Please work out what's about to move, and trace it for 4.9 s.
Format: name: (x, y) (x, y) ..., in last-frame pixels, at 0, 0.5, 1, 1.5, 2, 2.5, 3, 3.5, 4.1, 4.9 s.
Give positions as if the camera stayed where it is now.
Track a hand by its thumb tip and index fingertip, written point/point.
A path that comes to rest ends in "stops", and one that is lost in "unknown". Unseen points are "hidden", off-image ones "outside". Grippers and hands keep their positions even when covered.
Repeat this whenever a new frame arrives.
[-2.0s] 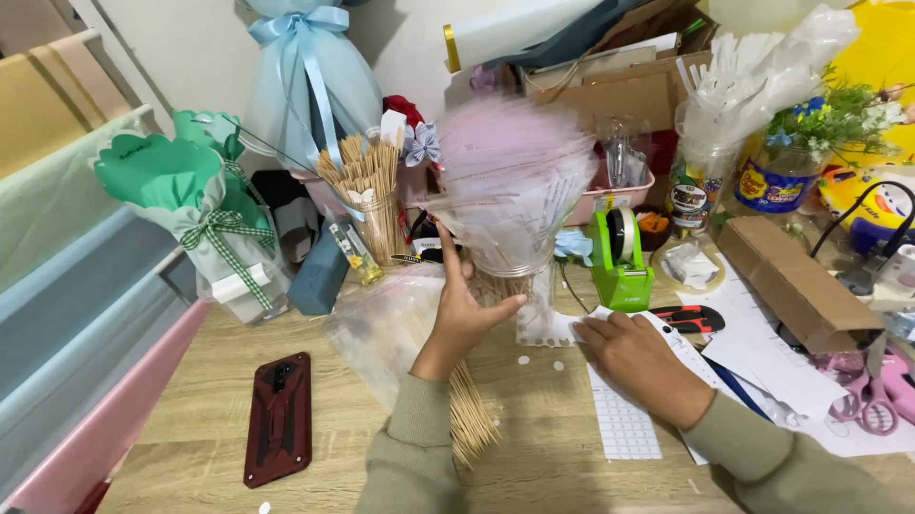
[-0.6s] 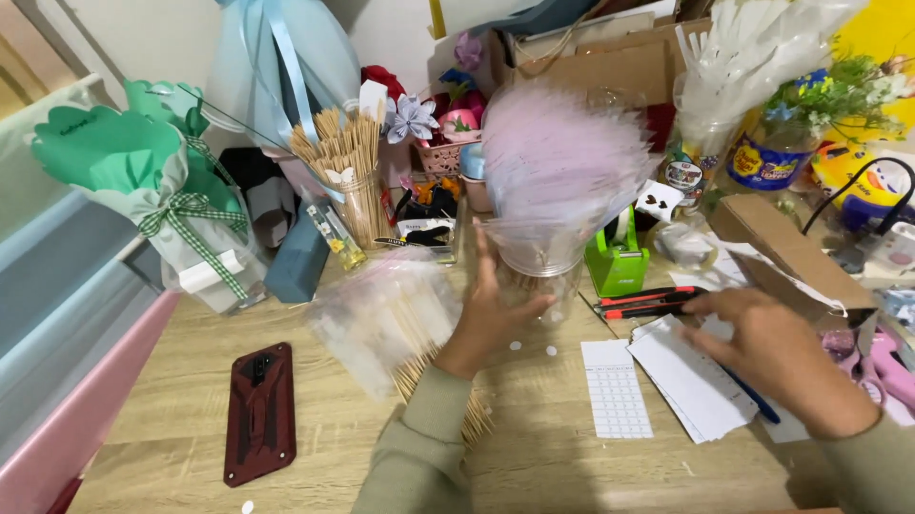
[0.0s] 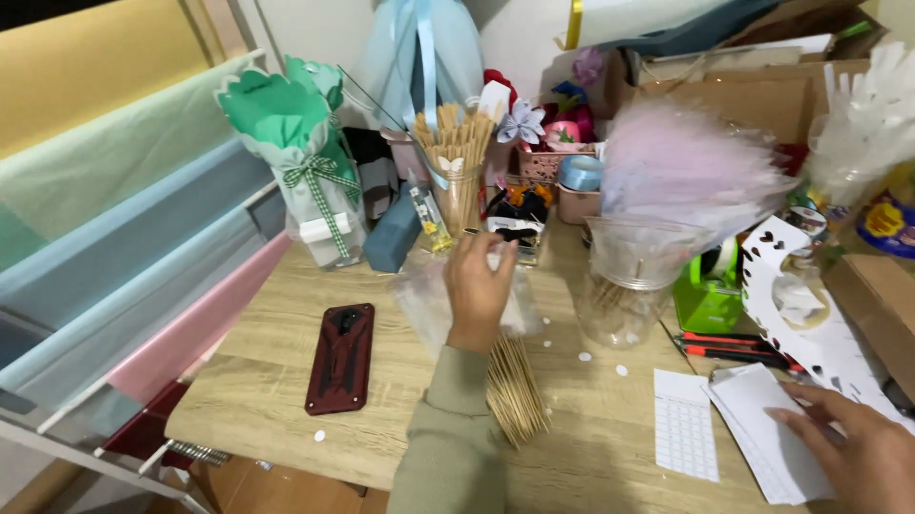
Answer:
clear jar of plastic sleeves on skewers: (636, 268) (636, 268) (638, 249) (625, 223) (634, 221) stops
white paper card: (766, 431) (643, 360) (637, 356) (630, 320) (665, 302) (761, 241) (705, 266) (694, 283) (678, 296) (673, 315)
clear plastic sleeve on a skewer: hidden hidden hidden (429, 276) (475, 281) (635, 352) (639, 373) (642, 380) (641, 385) (646, 387)
left hand: (514, 243)/(502, 241) (485, 289)/(449, 264) (474, 287)/(439, 262) (446, 274)/(439, 253) (492, 231)/(474, 212) (625, 300)/(614, 283) (644, 317)/(641, 298) (644, 319)/(643, 304) stops
right hand: (784, 418)/(792, 387) (644, 349)/(640, 352) (634, 344)/(630, 341) (623, 307)/(621, 302) (666, 290)/(660, 283) (768, 245)/(773, 247) (722, 268)/(727, 258) (706, 275)/(703, 263) (694, 293)/(688, 277) (691, 285)/(685, 267)

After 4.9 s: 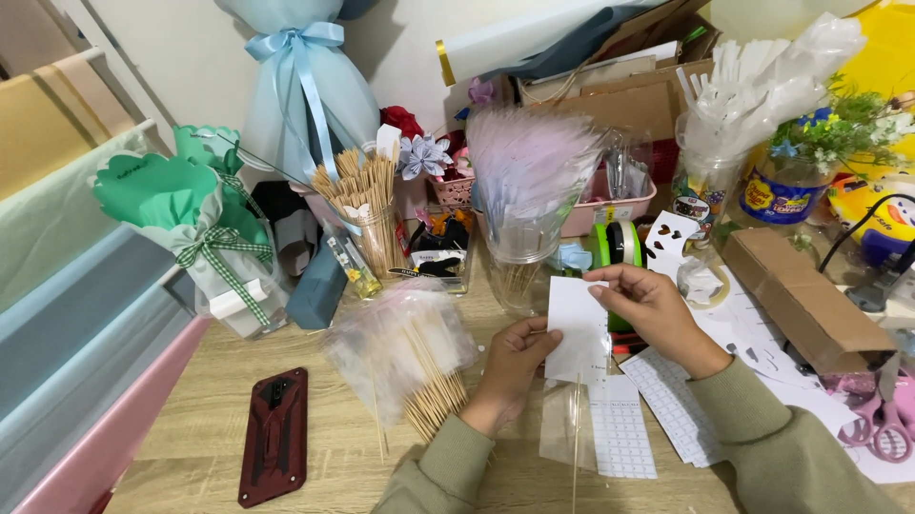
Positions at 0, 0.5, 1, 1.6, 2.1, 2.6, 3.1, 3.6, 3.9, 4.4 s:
white paper card: (578, 330) (576, 348) (576, 339) (590, 329) (614, 288) (598, 292) (579, 296) (574, 318) (572, 291) (602, 228)
clear plastic sleeve on a skewer: (575, 400) (576, 382) (575, 372) (591, 341) (610, 293) (593, 293) (576, 298) (571, 320) (569, 294) (600, 231)
left hand: (562, 332)/(562, 322) (560, 329)/(559, 320) (563, 333)/(569, 322) (603, 389)/(600, 347) (567, 380)/(564, 339) (475, 313)/(479, 307) (484, 314)/(486, 309) (532, 354)/(512, 282) (559, 318)/(552, 306) (601, 252)/(590, 246)
right hand: (595, 294)/(587, 278) (583, 306)/(577, 294) (588, 296)/(579, 287) (594, 300)/(585, 276) (634, 268)/(626, 244) (636, 289)/(650, 288) (630, 296)/(616, 258) (620, 325)/(609, 250) (689, 293)/(635, 226) (571, 273)/(566, 261)

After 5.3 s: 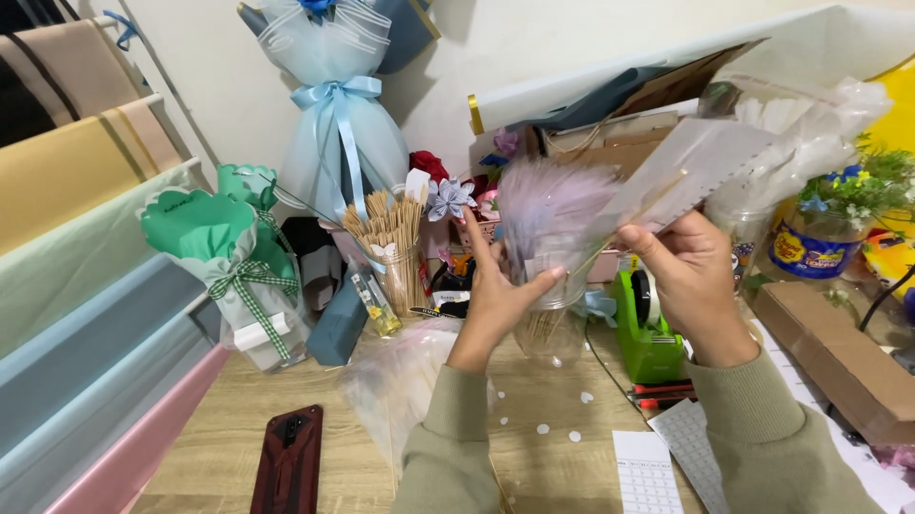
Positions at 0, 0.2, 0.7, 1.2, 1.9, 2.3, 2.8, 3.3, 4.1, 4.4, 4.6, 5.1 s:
white paper card: (683, 177) (607, 206) (543, 239) (546, 240) (553, 246) (550, 245) (548, 242) (542, 255) (541, 261) (543, 260) (541, 249) (558, 253)
clear plastic sleeve on a skewer: (681, 180) (607, 206) (544, 241) (548, 242) (554, 249) (551, 248) (550, 245) (545, 257) (543, 264) (545, 263) (542, 252) (558, 256)
left hand: (561, 277)/(462, 211) (564, 277)/(465, 215) (530, 266)/(477, 213) (541, 279)/(471, 211) (545, 287)/(491, 216) (552, 284)/(540, 250) (556, 292)/(526, 235) (540, 305)/(512, 239) (576, 304)/(509, 228) (565, 297)/(514, 234) (553, 287)/(499, 224) (538, 290)/(506, 230)
right hand: (625, 229)/(630, 226) (585, 250)/(594, 237) (556, 272)/(575, 271) (558, 273)/(583, 256) (555, 280)/(643, 197) (559, 285)/(591, 227) (561, 279)/(587, 223) (557, 299)/(593, 224) (569, 291)/(599, 198) (573, 290)/(591, 216) (579, 301)/(595, 206) (561, 297)/(592, 207)

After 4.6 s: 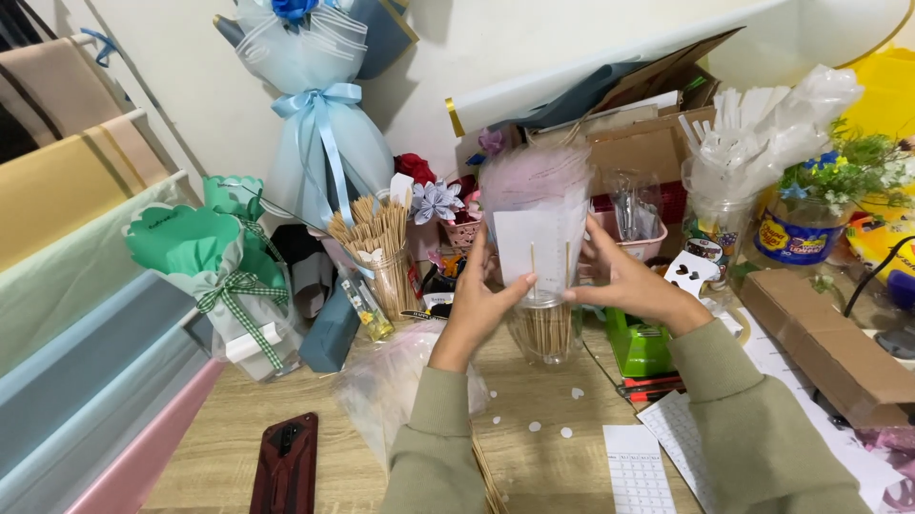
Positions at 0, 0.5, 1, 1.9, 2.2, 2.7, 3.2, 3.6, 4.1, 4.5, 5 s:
white paper card: (529, 247) (547, 250) (542, 260) stops
clear plastic sleeve on a skewer: (530, 250) (547, 253) (544, 263) stops
white card with calendar grid: (639, 471) (639, 471) (639, 471) (639, 471) (639, 471) (639, 471) (639, 479) (639, 492) (589, 437) (624, 370) (643, 338)
clear plastic sleeve on a skewer: hidden hidden hidden hidden hidden hidden hidden hidden (375, 374) (472, 342) (559, 421)
left hand: (539, 285)/(484, 225) (526, 289)/(492, 230) (529, 303)/(494, 234) (535, 312)/(491, 239) (536, 311)/(490, 237) (470, 330)/(448, 328) (411, 364)/(367, 341) (390, 364)/(353, 335) (361, 340)/(332, 320) (464, 334)/(454, 289) (545, 373)/(545, 359)
right hand: (566, 298)/(579, 202) (549, 294)/(576, 203) (551, 311)/(575, 207) (548, 321)/(579, 225) (550, 315)/(583, 217) (613, 365)/(606, 354) (629, 479)/(627, 433) (632, 457)/(619, 425) (616, 404)/(612, 414) (651, 347)/(649, 338) (663, 318)/(661, 309)

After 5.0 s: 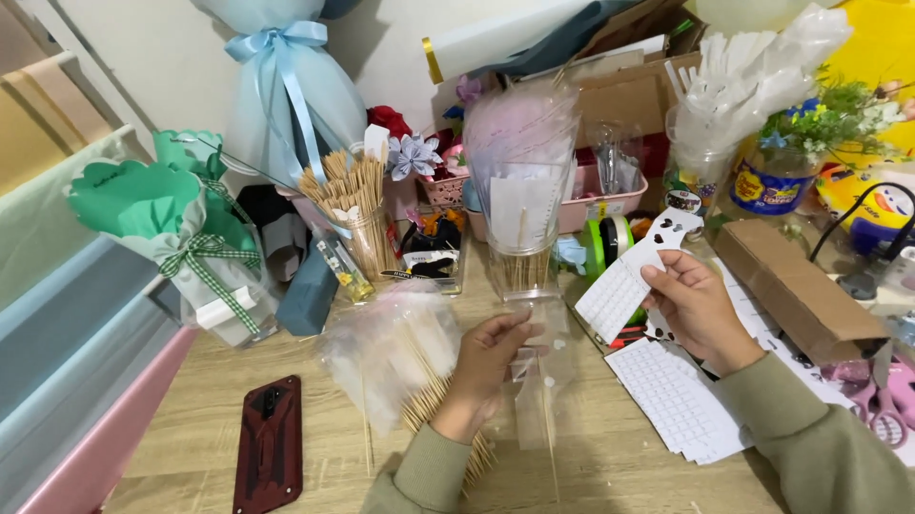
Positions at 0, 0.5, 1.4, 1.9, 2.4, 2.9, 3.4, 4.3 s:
white card with calendar grid: (623, 288) (614, 290) (603, 278) (650, 496) (650, 496) outside outside (567, 256)
clear plastic sleeve on a skewer: (542, 371) (544, 370) (562, 401) (565, 400) (541, 379) (542, 377) (553, 389) (563, 393)
left hand: (527, 325)/(527, 312) (547, 348)/(525, 304) (553, 346)/(562, 333) (550, 343)/(555, 332) (520, 329)/(527, 317) (526, 328)/(530, 317) (547, 338)/(555, 323) (537, 329)/(543, 309)
right hand: (643, 268)/(641, 259) (638, 268)/(640, 260) (647, 290)/(641, 286) (606, 321)/(598, 302) (646, 441)/(633, 440) outside outside (580, 251)/(582, 248)

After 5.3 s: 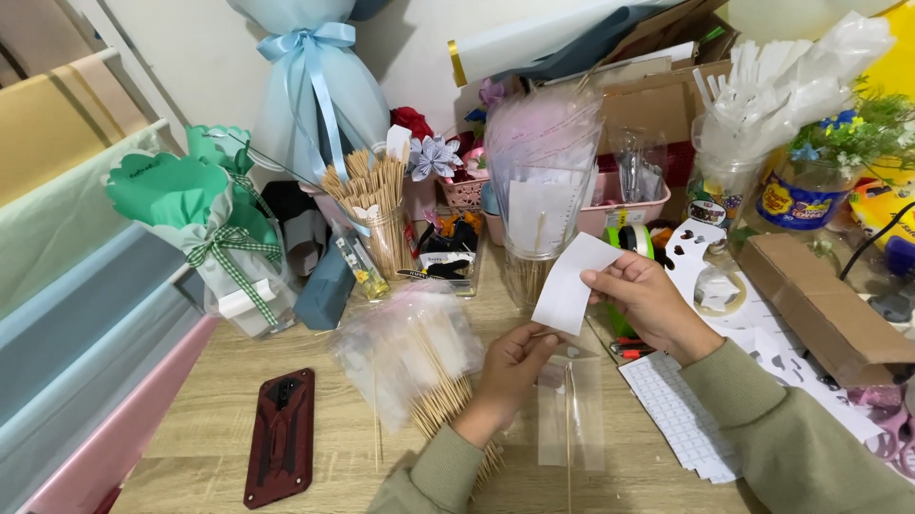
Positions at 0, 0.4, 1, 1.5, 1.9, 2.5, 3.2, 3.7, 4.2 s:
white card with calendar grid: (575, 283) (574, 292) (571, 316) (568, 354) (567, 379) (542, 356) (534, 375) (536, 384) (536, 384)
clear plastic sleeve on a skewer: (569, 400) (558, 387) (570, 396) (566, 390) (566, 382) (545, 362) (536, 383) (538, 392) (538, 392)
left hand: (553, 338)/(563, 327) (546, 334)/(548, 310) (550, 335)/(558, 322) (549, 333)/(556, 321) (549, 334)/(553, 313) (512, 326)/(508, 305) (520, 348)/(505, 300) (442, 327)/(402, 322) (429, 330)/(403, 325)
right hand: (587, 276)/(583, 265) (584, 283)/(577, 271) (583, 276)/(571, 263) (568, 305)/(559, 305) (562, 319)/(553, 325) (562, 311)/(551, 294) (571, 306)/(555, 297) (654, 406)/(674, 368) (667, 434)/(681, 352)

